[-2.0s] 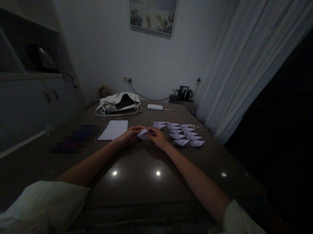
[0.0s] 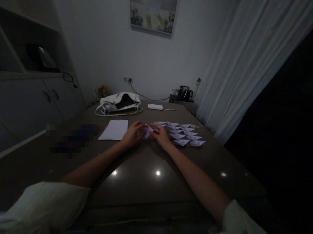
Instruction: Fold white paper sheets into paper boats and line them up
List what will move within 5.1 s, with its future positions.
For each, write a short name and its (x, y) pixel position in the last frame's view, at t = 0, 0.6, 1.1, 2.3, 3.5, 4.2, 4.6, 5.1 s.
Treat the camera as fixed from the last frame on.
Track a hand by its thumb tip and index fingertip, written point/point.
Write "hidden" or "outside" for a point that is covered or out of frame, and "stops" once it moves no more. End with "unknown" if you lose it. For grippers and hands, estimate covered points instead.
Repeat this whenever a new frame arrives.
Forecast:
partly folded white paper: (148, 131) (146, 130) (145, 130) (143, 132) (145, 138) stops
left hand: (146, 132)/(148, 127) (148, 131)/(146, 132) (149, 133)/(149, 132) (148, 132)/(146, 132) (148, 131)/(145, 133) (145, 127)/(142, 130) (147, 129)/(144, 132) (148, 129)/(144, 132)
right hand: (149, 132)/(150, 125) (148, 132)/(150, 133) (150, 129)/(149, 132) (148, 134)/(148, 131) (146, 134)/(148, 136) (147, 131)/(149, 136) (147, 131)/(151, 136) (146, 133)/(148, 139)

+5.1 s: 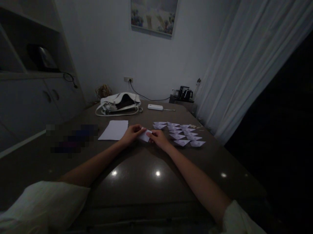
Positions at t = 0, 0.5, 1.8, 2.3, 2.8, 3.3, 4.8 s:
partly folded white paper: (146, 136) (146, 135) (147, 129) (148, 129) (148, 129) (147, 130) (146, 132)
left hand: (148, 130)/(144, 132) (148, 131)/(143, 133) (144, 133)/(146, 134) (144, 131)/(148, 125) (149, 132)/(148, 131) stops
right hand: (146, 133)/(149, 139) (149, 130)/(151, 138) (150, 128)/(150, 130) (152, 129)/(150, 128) (152, 131)/(150, 128) (150, 130)/(151, 130) (149, 132)/(152, 133)

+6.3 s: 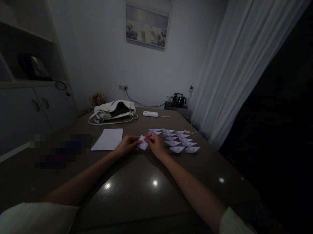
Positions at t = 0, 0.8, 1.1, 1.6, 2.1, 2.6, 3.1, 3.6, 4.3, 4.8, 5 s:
left hand: (143, 142)/(145, 142) (142, 138)/(139, 145) (142, 139)/(139, 145) (143, 139)/(139, 146) (141, 138)/(140, 144) (142, 140)/(138, 147) (144, 143)/(140, 148) (143, 142)/(141, 144) (142, 140)/(139, 143) stops

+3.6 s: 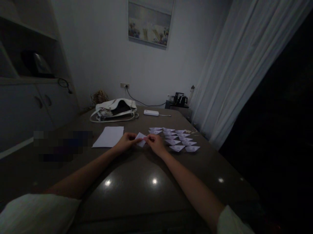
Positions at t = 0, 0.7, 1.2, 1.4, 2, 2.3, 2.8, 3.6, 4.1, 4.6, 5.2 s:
left hand: (143, 140)/(141, 142) (142, 138)/(139, 141) (143, 138)/(139, 141) (142, 137)/(140, 140) (142, 136)/(140, 142) (141, 134)/(137, 142) (140, 134)/(138, 141) (144, 142)/(144, 132) (143, 142)/(146, 134) (143, 139)/(145, 137) (144, 139)/(148, 141)
right hand: (144, 138)/(146, 141) (146, 134)/(145, 140) (146, 136)/(145, 140) (146, 135)/(146, 139) (146, 134)/(148, 140) (148, 133)/(149, 139) (150, 133)/(150, 138) (147, 134)/(149, 135) (146, 135)/(147, 135) (143, 138)/(143, 136) (143, 137)/(143, 137)

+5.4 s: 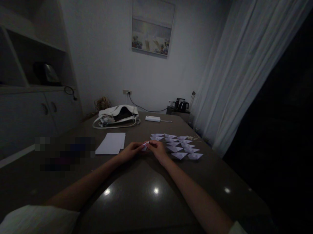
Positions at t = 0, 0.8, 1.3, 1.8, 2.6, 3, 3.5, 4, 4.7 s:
left hand: (146, 147)/(149, 149) (146, 149)/(148, 152) (146, 152)/(148, 153) (145, 147)/(147, 149) (144, 144)/(146, 150) (143, 149)/(145, 153) (145, 151)/(144, 157) (146, 152)/(142, 158) (145, 149)/(144, 154)
right hand: (146, 144)/(144, 143) (147, 142)/(145, 145) (148, 143)/(145, 146) (152, 140)/(150, 142) (149, 142)/(147, 144) (147, 143)/(145, 146) stops

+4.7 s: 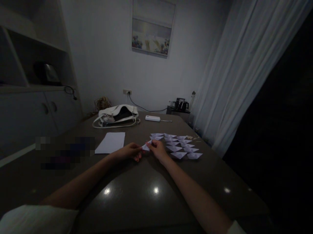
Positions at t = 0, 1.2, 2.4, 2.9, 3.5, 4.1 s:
left hand: (144, 149)/(144, 154) (145, 147)/(143, 155) (143, 143)/(139, 150) (143, 145)/(143, 147) (143, 146)/(142, 148) (146, 149)/(144, 152)

